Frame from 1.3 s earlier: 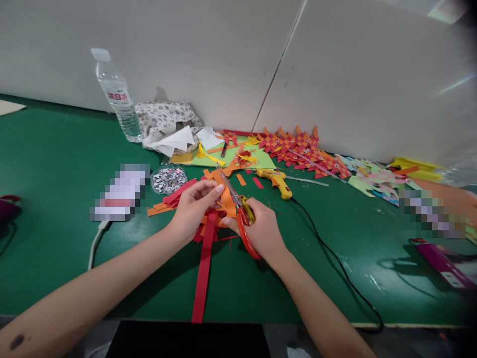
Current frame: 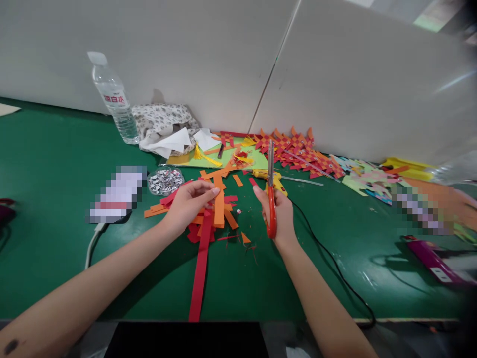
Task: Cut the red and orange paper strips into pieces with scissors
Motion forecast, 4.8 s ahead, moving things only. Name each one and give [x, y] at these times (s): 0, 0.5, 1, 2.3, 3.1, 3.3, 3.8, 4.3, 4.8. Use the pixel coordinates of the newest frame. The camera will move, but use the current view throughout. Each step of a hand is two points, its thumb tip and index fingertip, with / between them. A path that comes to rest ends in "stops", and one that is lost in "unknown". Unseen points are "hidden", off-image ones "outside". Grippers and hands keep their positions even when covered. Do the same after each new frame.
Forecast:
red and yellow handled scissors: hidden [267, 190] [262, 191] [260, 192] [260, 191] [260, 192] [261, 186] [241, 191] [266, 183]
folded orange paper strip: [219, 202] [215, 213] [215, 217] hidden hidden hidden hidden hidden hidden
long red paper strip: [201, 266] [201, 266] [201, 266] [215, 207] [231, 192] [227, 193] [234, 194] [232, 199] [243, 197]
pile of orange and red paper pieces: [203, 219] [203, 219] [203, 219] [203, 219] [203, 219] [203, 219] [211, 211] [212, 218] [192, 216]
left hand: [222, 189]/[218, 191] [219, 204]/[219, 200] [196, 178]/[194, 178] [223, 220]/[221, 206] [201, 186]/[199, 178] [207, 194]/[205, 183] [214, 208]/[210, 184] [224, 218]/[232, 207] [217, 204]/[212, 207]

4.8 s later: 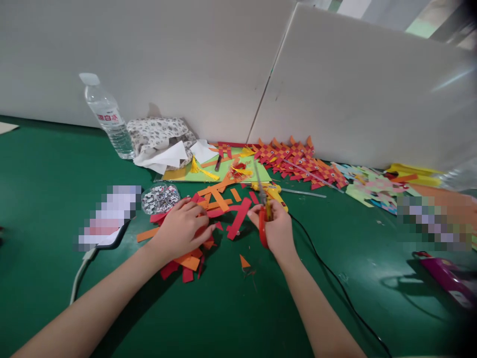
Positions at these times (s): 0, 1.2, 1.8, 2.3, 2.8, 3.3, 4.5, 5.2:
red and yellow handled scissors: [264, 202] [262, 213] [284, 205] [275, 207] [273, 213] [256, 215] [259, 217] [263, 214]
long red paper strip: [239, 218] [218, 210] [243, 244] [231, 229] [233, 233] [232, 222] [238, 223] [240, 220]
pile of orange and red paper pieces: [183, 245] [178, 227] stops
left hand: [212, 226]/[207, 229] [220, 222]/[213, 216] [247, 264]/[242, 277] [239, 248]/[225, 245] [236, 240]/[239, 250] [234, 236]/[230, 245] [234, 242]/[217, 240] [232, 240]/[218, 237]
right hand: [249, 213]/[257, 211] [238, 221]/[250, 218] [254, 213]/[263, 211] [252, 212]/[254, 217] [250, 219]/[245, 221] [234, 230]/[248, 226] [230, 234]/[247, 228] [232, 230]/[249, 227]

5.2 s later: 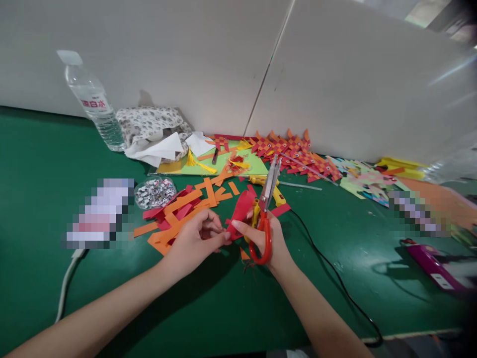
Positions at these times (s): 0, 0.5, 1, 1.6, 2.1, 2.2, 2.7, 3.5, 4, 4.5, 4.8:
red and yellow handled scissors: [265, 206] [263, 206] [263, 206] [263, 207] [263, 207] [263, 207] [288, 199] [285, 202] [279, 206] stops
long red paper strip: [240, 213] [242, 212] [242, 212] [243, 213] [243, 212] [243, 212] [244, 225] [241, 232] [237, 233] [237, 237] [237, 237]
left hand: [233, 233]/[219, 230] [233, 235]/[219, 229] [234, 239]/[219, 229] [231, 229]/[217, 225] [233, 234]/[217, 225] [232, 232]/[216, 226] [232, 241]/[219, 242] [235, 244]/[233, 234] [237, 244]/[237, 244] [238, 248]/[239, 248] [238, 248]/[239, 249]
right hand: [233, 223]/[249, 219] [232, 224]/[248, 220] [232, 224]/[247, 219] [230, 227]/[248, 220] [229, 228]/[248, 219] [229, 227]/[248, 220] [255, 207]/[269, 206] [251, 212]/[265, 211] [244, 217]/[259, 214] [247, 214]/[261, 215] [248, 213]/[260, 214]

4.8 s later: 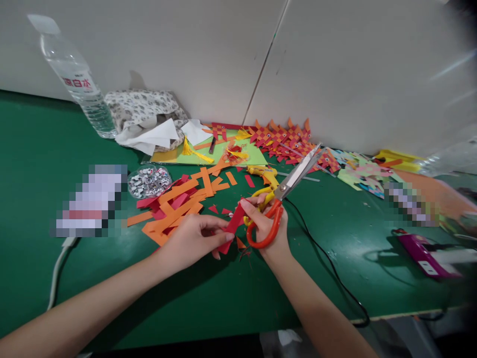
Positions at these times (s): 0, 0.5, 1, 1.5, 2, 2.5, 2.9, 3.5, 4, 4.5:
red and yellow handled scissors: [278, 193] [281, 193] [281, 193] [293, 188] [262, 191] [266, 193] [242, 205] [252, 199] [253, 199] [246, 202]
long red paper strip: [233, 226] [235, 225] [236, 223] [236, 203] [221, 201] [219, 203] [231, 249] [225, 229] [226, 231] [214, 204]
left hand: [234, 236]/[235, 237] [236, 236]/[235, 235] [237, 238]/[234, 236] [223, 208]/[219, 208] [203, 186]/[201, 186] [203, 191]/[201, 190] [222, 219]/[218, 217] [223, 215]/[217, 209] [223, 215]/[218, 209] [207, 193]/[202, 187]
right hand: [245, 202]/[258, 203] [245, 201]/[259, 202] [248, 200]/[261, 201] [255, 196]/[270, 197] [234, 209]/[249, 206] [238, 207]/[249, 207] [220, 232]/[235, 219] [222, 219]/[240, 214] [222, 217]/[240, 213] [217, 228]/[235, 215]

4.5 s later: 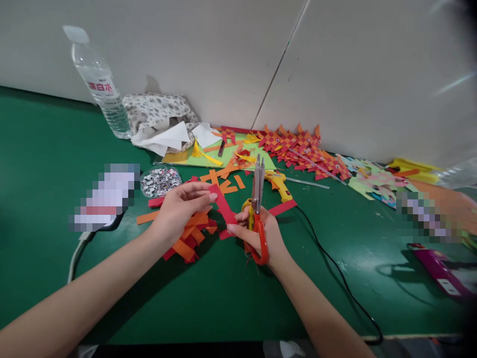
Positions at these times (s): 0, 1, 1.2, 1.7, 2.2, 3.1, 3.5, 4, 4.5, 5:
red and yellow handled scissors: [256, 207] [257, 202] [258, 200] [262, 201] [263, 202] [264, 200] [263, 202] [264, 201] [263, 203] [268, 201]
long red paper strip: [224, 207] [224, 205] [223, 205] [222, 203] [223, 203] [222, 202] [222, 202] [220, 199] [218, 202] [215, 199]
left hand: [219, 196]/[213, 189] [213, 192]/[196, 195] [212, 192]/[195, 195] [213, 190]/[195, 191] [215, 191]/[195, 190] [215, 188]/[200, 188] [214, 188]/[199, 189] [232, 213]/[218, 203] [235, 218]/[224, 216] [230, 214]/[225, 211]
right hand: [227, 230]/[245, 219] [229, 224]/[247, 216] [230, 223]/[247, 215] [231, 221]/[249, 215] [231, 220]/[248, 213] [230, 219]/[249, 214] [231, 220]/[249, 213] [231, 221]/[249, 214] [230, 221]/[247, 215] [238, 212]/[251, 215]

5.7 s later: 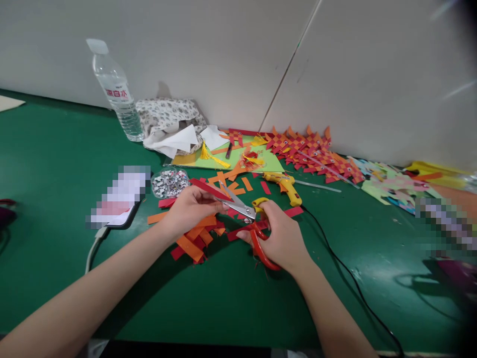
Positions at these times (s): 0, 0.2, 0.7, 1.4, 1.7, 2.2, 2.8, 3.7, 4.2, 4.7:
red and yellow handled scissors: [250, 213] [251, 213] [251, 215] [250, 216] [250, 216] [251, 216] [259, 212] [263, 210] [251, 215] [250, 216]
long red paper strip: [212, 191] [212, 190] [211, 189] [211, 189] [211, 189] [212, 189] [217, 196] [230, 202] [226, 198] [226, 198]
left hand: [230, 208]/[229, 202] [229, 209]/[229, 202] [231, 209]/[227, 205] [230, 209]/[228, 208] [229, 209]/[230, 208] [229, 209]/[229, 208] [233, 213]/[228, 211] [236, 209]/[228, 210] [233, 202]/[224, 204] [234, 204]/[225, 204]
right hand: [241, 229]/[257, 215] [240, 230]/[256, 216] [239, 233]/[258, 223] [239, 234]/[263, 228] [239, 234]/[267, 230] [240, 232]/[266, 232] [241, 228]/[261, 227] [240, 228]/[257, 220] [238, 235]/[255, 222] [237, 237]/[256, 227]

